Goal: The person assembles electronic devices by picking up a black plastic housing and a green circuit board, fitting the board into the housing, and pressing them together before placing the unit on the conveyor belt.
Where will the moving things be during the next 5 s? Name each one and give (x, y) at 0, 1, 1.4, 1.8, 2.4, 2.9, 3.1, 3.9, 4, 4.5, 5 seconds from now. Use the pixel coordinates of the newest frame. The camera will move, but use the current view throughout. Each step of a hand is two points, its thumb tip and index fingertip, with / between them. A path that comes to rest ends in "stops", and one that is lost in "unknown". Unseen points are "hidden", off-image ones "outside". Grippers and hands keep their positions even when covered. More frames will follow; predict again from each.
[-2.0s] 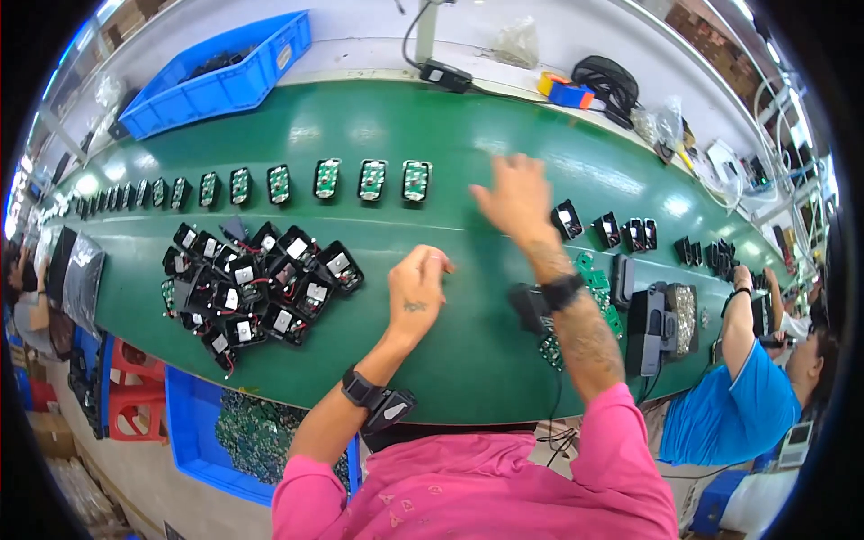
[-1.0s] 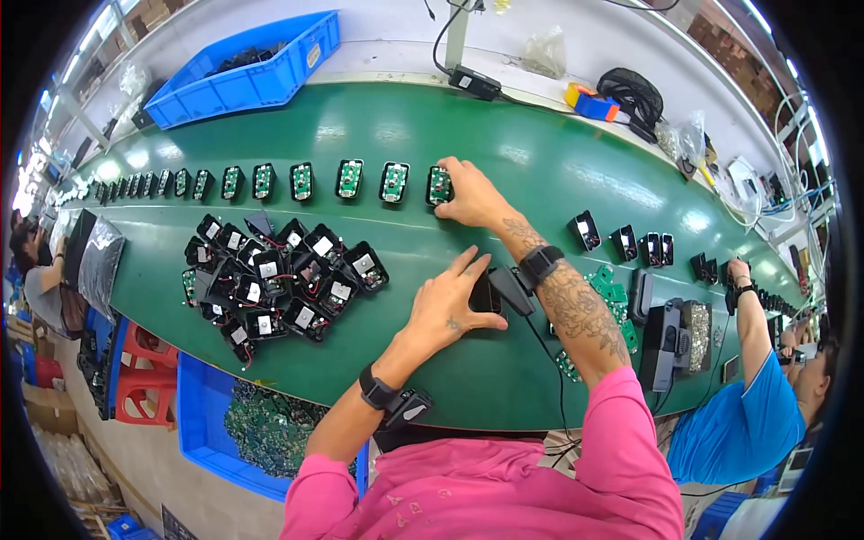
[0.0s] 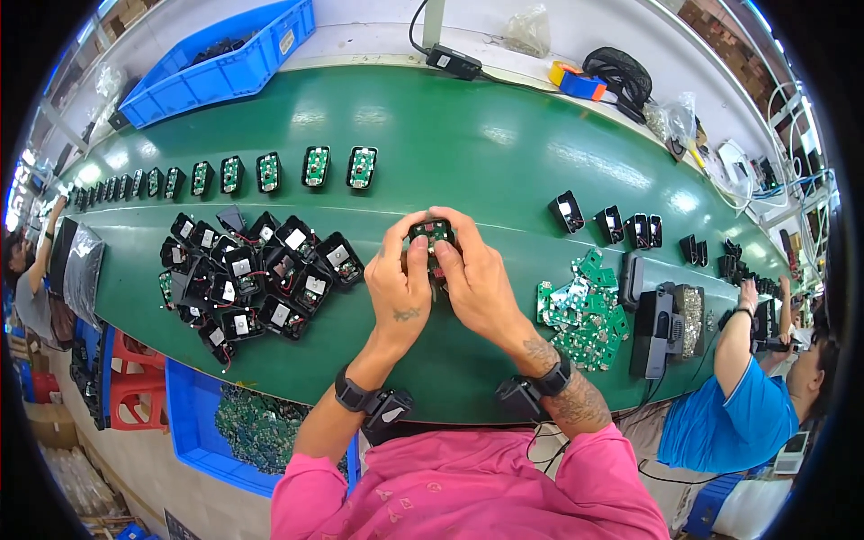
black housing with fitted circuit board: (432, 246) (398, 170) stops
black plastic housing: (449, 288) (449, 288) (467, 293) (517, 308) (499, 305) (499, 310) (496, 302) (510, 284) (513, 280) (513, 287) (502, 280)
green circuit board: hidden hidden hidden hidden hidden (579, 292) (567, 292) (503, 302) (505, 299) (490, 300) (491, 292)
left hand: (419, 236)/(421, 216) (418, 242)/(419, 228) (445, 252)/(454, 237) (489, 303)/(501, 285) (500, 316)/(498, 313) (505, 319)/(504, 320) (506, 310)/(504, 311) (506, 325)/(501, 262) (505, 321)/(501, 257) (506, 310)/(506, 269) (497, 303)/(496, 268)
right hand: (438, 249)/(435, 210) (454, 217)/(444, 171) (445, 319)/(459, 256) (508, 312)/(513, 304) (571, 316)/(582, 291) (567, 297)/(582, 285) (573, 296)/(573, 285) (518, 303)/(522, 287) (518, 302)/(523, 285) (504, 307)/(501, 297) (509, 303)/(509, 288)

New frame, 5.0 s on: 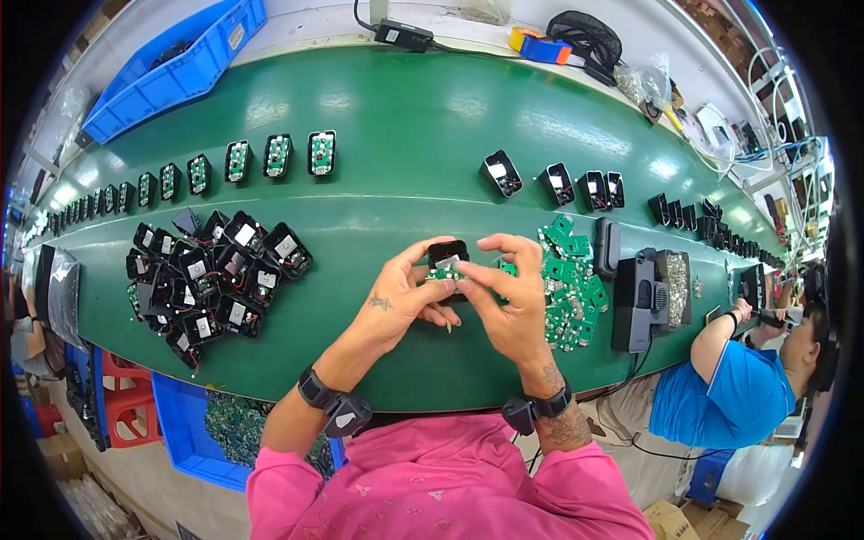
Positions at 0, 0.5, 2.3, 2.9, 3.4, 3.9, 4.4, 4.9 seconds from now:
black plastic housing: (448, 259) (441, 253) (448, 253) (438, 257) (435, 250) (420, 253) (392, 254) (337, 156)
green circuit board: (447, 271) (446, 265) (434, 269) (434, 268) (435, 247) (420, 252) (391, 251) (337, 156)
left hand: (454, 283)/(453, 244) (451, 277)/(446, 236) (450, 300)/(443, 230) (427, 271)/(432, 219) (431, 262)/(439, 220) (420, 249)/(428, 228) (401, 242)/(403, 220) (361, 218)/(380, 228)
right hand: (467, 282)/(464, 266) (463, 276)/(466, 270) (442, 277)/(435, 280) (442, 276)/(451, 288) (450, 257)/(464, 276) (441, 255)/(439, 212) (417, 244)/(408, 210) (356, 148)/(368, 131)

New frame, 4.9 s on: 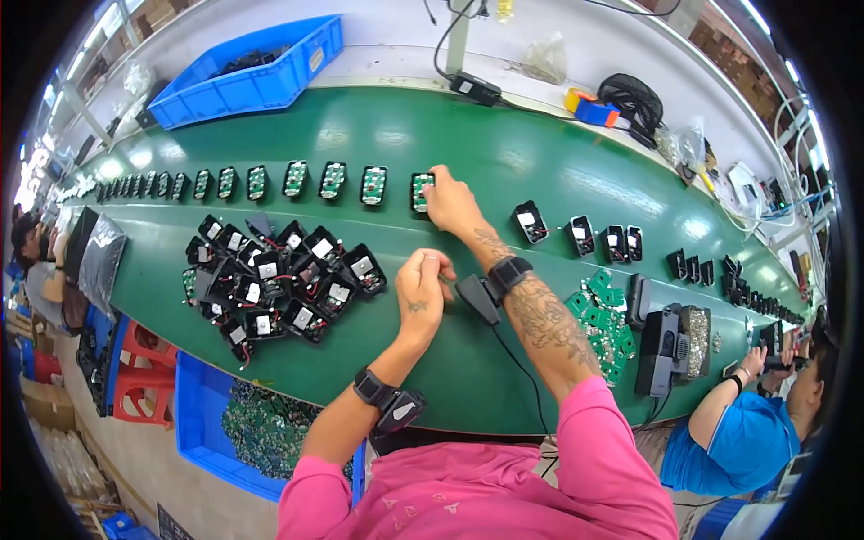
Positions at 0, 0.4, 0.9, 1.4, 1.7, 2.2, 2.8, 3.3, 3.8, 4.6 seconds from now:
black plastic housing: (529, 221) (528, 219) (467, 279) (474, 282) (473, 283) (501, 287) (501, 298) (492, 284) (499, 288) (493, 283)
green circuit board: hidden hidden (599, 282) (587, 282) (509, 312) (507, 305) (496, 308) (500, 294) stops
left hand: (430, 251)/(444, 262) (491, 283)/(473, 264) (492, 304)/(493, 288) (500, 304)/(496, 301) (498, 301)/(498, 301) (509, 321)/(499, 256) (511, 310)/(510, 276) (496, 301)/(496, 260) (497, 308)/(508, 269) (496, 305)/(492, 258)
right hand: (427, 188)/(438, 174) (515, 238)/(535, 209) (587, 290)/(605, 264) (606, 283)/(599, 287) (534, 308)/(524, 309) (532, 302)/(526, 299) (511, 313)/(509, 298) (517, 309)/(518, 306) (515, 314)/(518, 314) (522, 290)/(524, 287)

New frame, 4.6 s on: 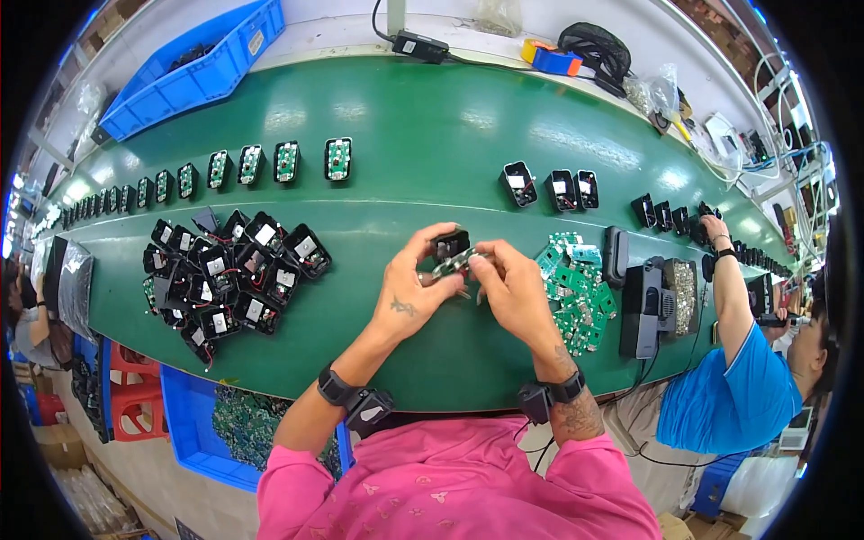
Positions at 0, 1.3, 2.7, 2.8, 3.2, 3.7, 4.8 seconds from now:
black plastic housing: (451, 250) (481, 260) (460, 268) (459, 267) (447, 264) (370, 163) (367, 152)
green circuit board: (454, 265) (477, 273) (460, 266) (459, 266) (447, 261) (370, 163) (367, 152)
black plastic housing: (518, 184) (518, 184) (518, 184) (518, 184) (518, 184) (518, 184) (441, 255)
left hand: (454, 274)/(446, 224) (455, 278)/(464, 228) (443, 259)/(451, 241) (442, 259)/(450, 238) (434, 246)/(441, 223) (376, 217)/(379, 213) (453, 262)/(460, 261)
right hand: (482, 255)/(485, 251) (475, 272)/(478, 278) (461, 264)/(461, 235) (459, 263)/(459, 233) (454, 252)/(453, 227) (376, 160)/(388, 149) (526, 316)/(517, 282)

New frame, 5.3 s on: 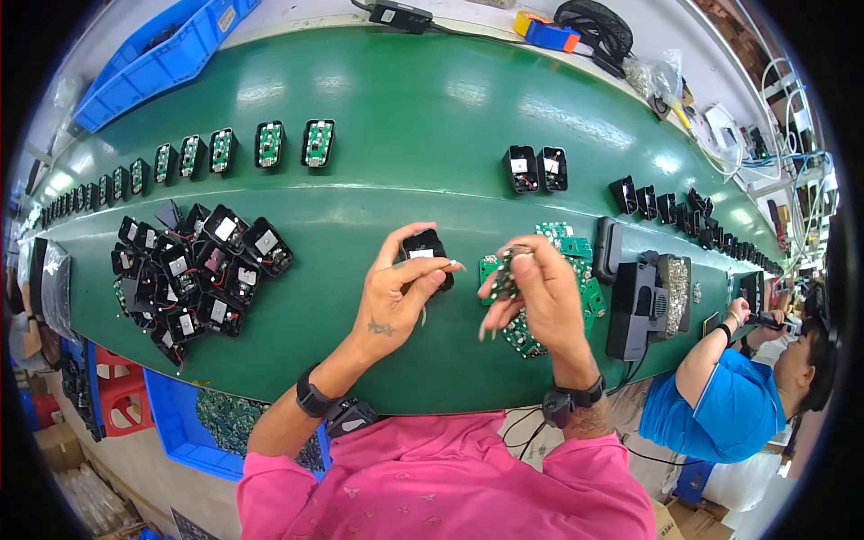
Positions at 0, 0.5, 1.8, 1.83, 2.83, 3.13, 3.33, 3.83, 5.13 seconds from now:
black plastic housing: (425, 256) (412, 249) (433, 252) (432, 251) (437, 256) (442, 259) (444, 261) (442, 263) (429, 266)
green circuit board: (506, 274) (449, 262) (436, 266) (436, 265) (443, 276) (443, 282) (444, 285) (442, 286) (451, 269)
left hand: (440, 274)/(450, 266) (431, 276)/(438, 261) (445, 283)/(440, 233) (442, 281)/(436, 231) (432, 288)/(443, 237) (427, 292)/(454, 245) (429, 295)/(456, 246) (430, 294)/(451, 242) (438, 295)/(436, 234)
right hand: (516, 254)/(500, 251) (465, 264)/(450, 251) (439, 284)/(436, 273) (443, 280)/(441, 270) (451, 292)/(458, 294) (455, 293)/(463, 297) (455, 296)/(463, 299) (455, 294)/(460, 297) (463, 276)/(465, 292)

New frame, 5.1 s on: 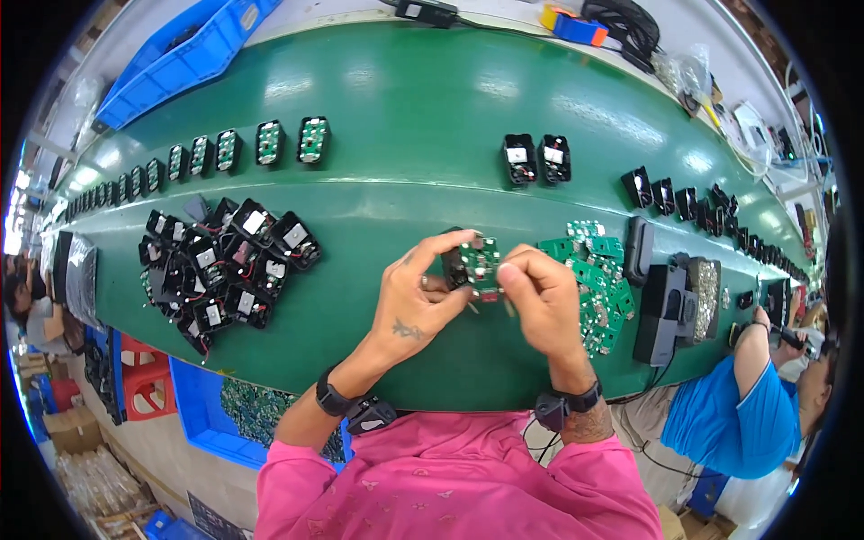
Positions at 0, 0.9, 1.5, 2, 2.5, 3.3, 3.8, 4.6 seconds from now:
black plastic housing: (459, 262) (470, 253) (461, 267) (460, 272) (434, 261) (335, 133) stops
green circuit board: (481, 266) (471, 261) (461, 267) (460, 272) (434, 261) (335, 133) stops
black plastic housing: (520, 158) (520, 158) (520, 158) (520, 158) (520, 158) (504, 150) (443, 233) (440, 251)
left hand: (468, 291)/(467, 230) (458, 272)/(462, 221) (452, 256)/(459, 233) (452, 258)/(460, 239) (434, 243)/(436, 217) (402, 208)/(410, 213) (459, 274)/(443, 194) (468, 272)/(452, 221)
right hand: (494, 273)/(496, 289) (482, 268)/(491, 279) (479, 268)/(483, 226) (469, 268)/(466, 231) (452, 249)/(448, 215) (516, 173)/(491, 117) (529, 270)/(517, 206) (529, 262)/(533, 247)

